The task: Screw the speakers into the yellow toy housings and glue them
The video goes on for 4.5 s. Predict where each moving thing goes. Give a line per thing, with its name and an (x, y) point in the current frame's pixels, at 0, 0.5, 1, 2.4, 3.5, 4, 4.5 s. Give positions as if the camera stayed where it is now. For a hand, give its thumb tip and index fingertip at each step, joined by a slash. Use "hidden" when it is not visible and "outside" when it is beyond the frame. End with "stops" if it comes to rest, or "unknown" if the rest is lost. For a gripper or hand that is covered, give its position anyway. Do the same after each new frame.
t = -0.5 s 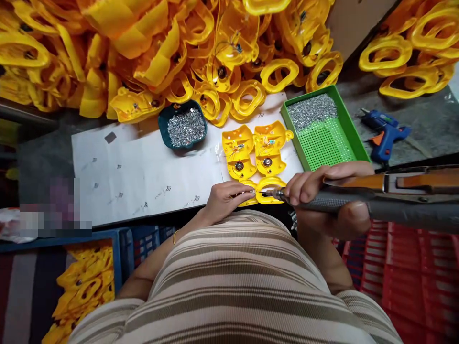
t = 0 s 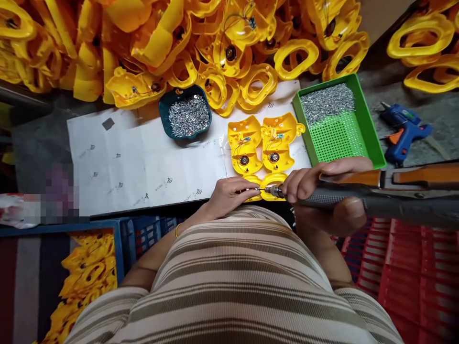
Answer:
grey electric screwdriver: (377, 196) (375, 192) (374, 188) (414, 151) hidden (367, 152) (419, 162)
left hand: (260, 192)/(261, 188) (261, 190)/(262, 188) (263, 194)/(264, 181) (275, 207)/(285, 183) (257, 165)/(260, 155) (204, 116)/(205, 115) unknown
right hand: (354, 203)/(334, 178) (347, 195)/(329, 173) (345, 188)/(330, 167) (332, 151)/(332, 138) unknown

